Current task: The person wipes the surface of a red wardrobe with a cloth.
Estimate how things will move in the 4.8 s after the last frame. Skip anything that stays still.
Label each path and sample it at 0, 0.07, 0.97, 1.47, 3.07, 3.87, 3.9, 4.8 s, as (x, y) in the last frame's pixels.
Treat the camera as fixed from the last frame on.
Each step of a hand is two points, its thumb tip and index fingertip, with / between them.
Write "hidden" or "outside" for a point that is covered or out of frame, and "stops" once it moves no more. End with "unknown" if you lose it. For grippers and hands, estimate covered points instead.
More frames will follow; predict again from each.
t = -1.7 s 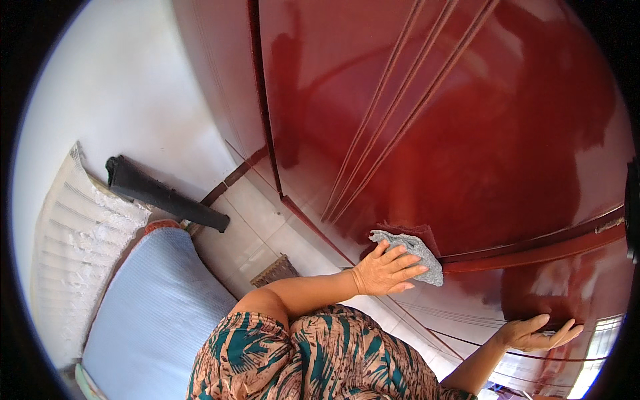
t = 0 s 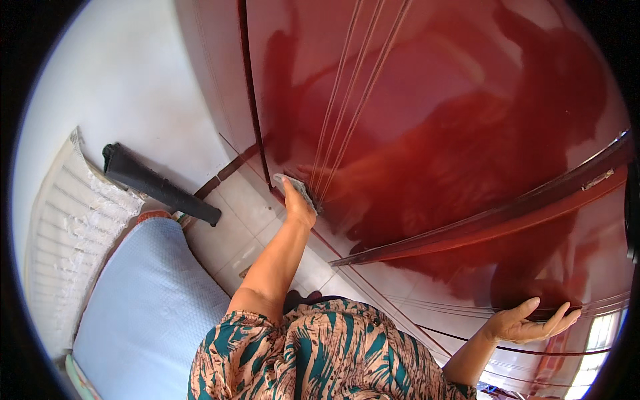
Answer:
gray cleaning cloth: (297, 192) (296, 189) (269, 101) (476, 159) hidden hidden hidden hidden
left hand: (292, 182)/(315, 179) (283, 175)/(303, 172) (294, 108)/(263, 95) (455, 219)/(503, 196) unknown
right hand: (542, 299)/(570, 301) (541, 298)/(568, 300) (532, 297)/(559, 298) (534, 299)/(558, 300) (531, 305)/(555, 307) unknown

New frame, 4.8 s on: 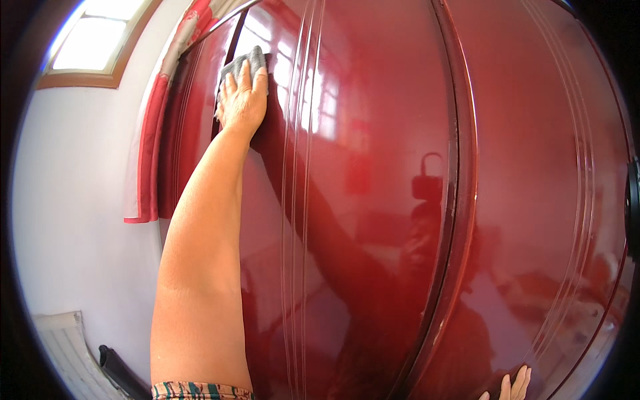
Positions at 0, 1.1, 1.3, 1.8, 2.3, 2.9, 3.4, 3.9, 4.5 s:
gray cleaning cloth: (241, 80) (316, 15) (252, 45) (258, 56) (337, 76) (339, 80) (339, 77) (397, 254) (395, 84)
left hand: (265, 68)/(243, 58) (336, 20)/outside (274, 46)/(264, 32) (279, 58)/(258, 43) (397, 104)/(342, 54) (402, 118)/(345, 57) (404, 115)/(344, 56) (417, 308)/(418, 251) (423, 120)/(408, 73)

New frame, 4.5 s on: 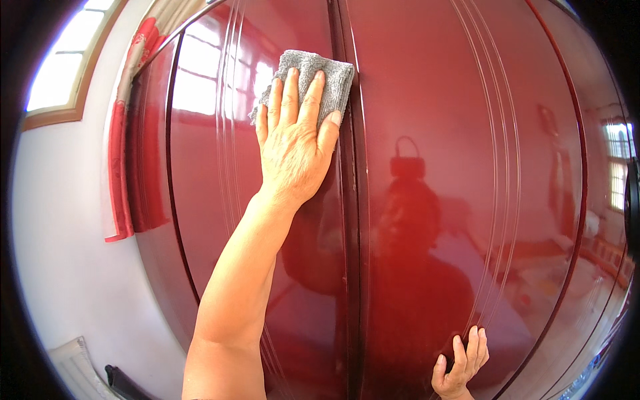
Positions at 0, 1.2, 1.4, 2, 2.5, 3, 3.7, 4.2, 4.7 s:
gray cleaning cloth: (306, 92) (277, 345) (283, 354) outside outside (242, 297) (289, 397) (246, 357) outside
left hand: (333, 119)/(318, 79) (303, 358)/(275, 341) (306, 368)/(283, 351) outside outside unknown
right hand: (444, 355)/(459, 336) (459, 346)/(473, 325) (463, 342)/(476, 322) outside/(372, 385) outside (258, 321)/(233, 303) outside/(280, 398) (247, 380)/(235, 357) outside

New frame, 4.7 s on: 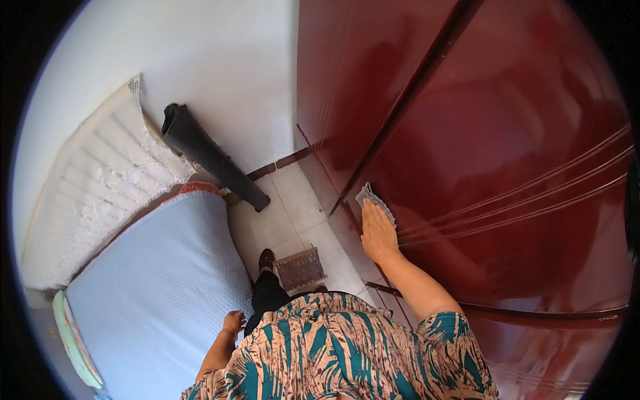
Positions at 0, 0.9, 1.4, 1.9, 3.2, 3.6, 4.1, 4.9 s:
gray cleaning cloth: (375, 208) (478, 97) hidden (415, 173) hidden hidden hidden (542, 37)
left hand: (241, 310)/(243, 311) (232, 227)/(232, 223) (249, 211)/(248, 209) (249, 223)/(248, 222) (298, 190)/(297, 190) (298, 192)/(297, 191) (273, 224)/(273, 221) (237, 235)/(239, 231)
right hand: (363, 232)/(366, 205) (442, 125)/(464, 83) unknown

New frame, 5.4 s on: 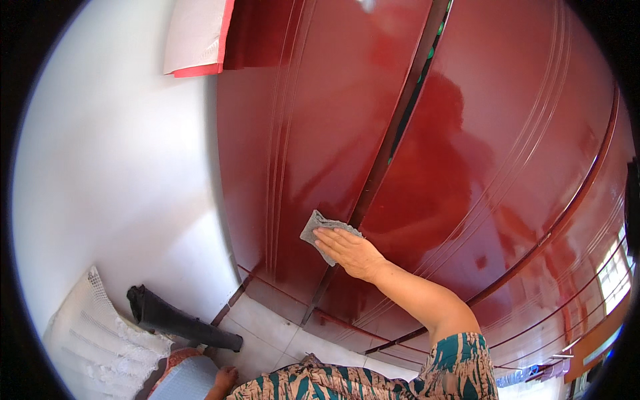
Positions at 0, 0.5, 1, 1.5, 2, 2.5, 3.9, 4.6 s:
gray cleaning cloth: (329, 236) (317, 180) (298, 181) (275, 185) (200, 169) (311, 242) (302, 263) (337, 204)
left hand: (227, 373)/(231, 373) (303, 209)/(296, 181) (317, 179)/(289, 164) (297, 184)/(263, 171) (215, 169)/(194, 166) (339, 255)/(307, 234) (288, 248)/(279, 256) (361, 233)/(355, 196)
right hand: (320, 246)/(296, 230) (326, 208)/(301, 175) (414, 217)/(420, 183) (431, 207)/(446, 180) (431, 206)/(450, 179) (431, 204)/(450, 176) (429, 204)/(446, 176) (433, 211)/(451, 185)

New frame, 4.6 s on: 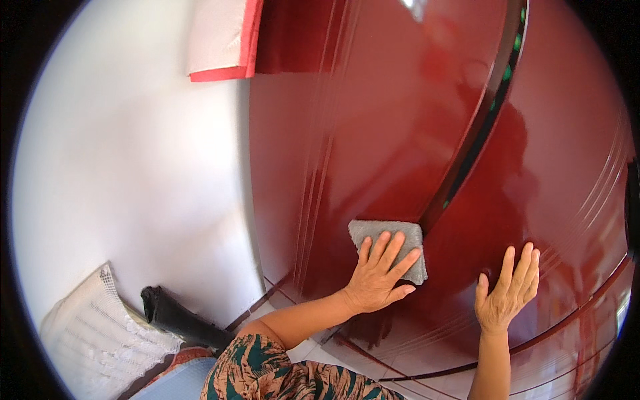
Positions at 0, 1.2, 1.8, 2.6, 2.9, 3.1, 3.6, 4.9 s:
gray cleaning cloth: (390, 250) (374, 95) (396, 90) outside (419, 40) (474, 44) outside (328, 102)
left hand: (409, 285)/(410, 245) (403, 134)/(400, 83) (420, 132)/(426, 77) (303, 0)/outside (445, 73)/(457, 26) (501, 89)/(517, 44) outside (343, 122)/(326, 78)

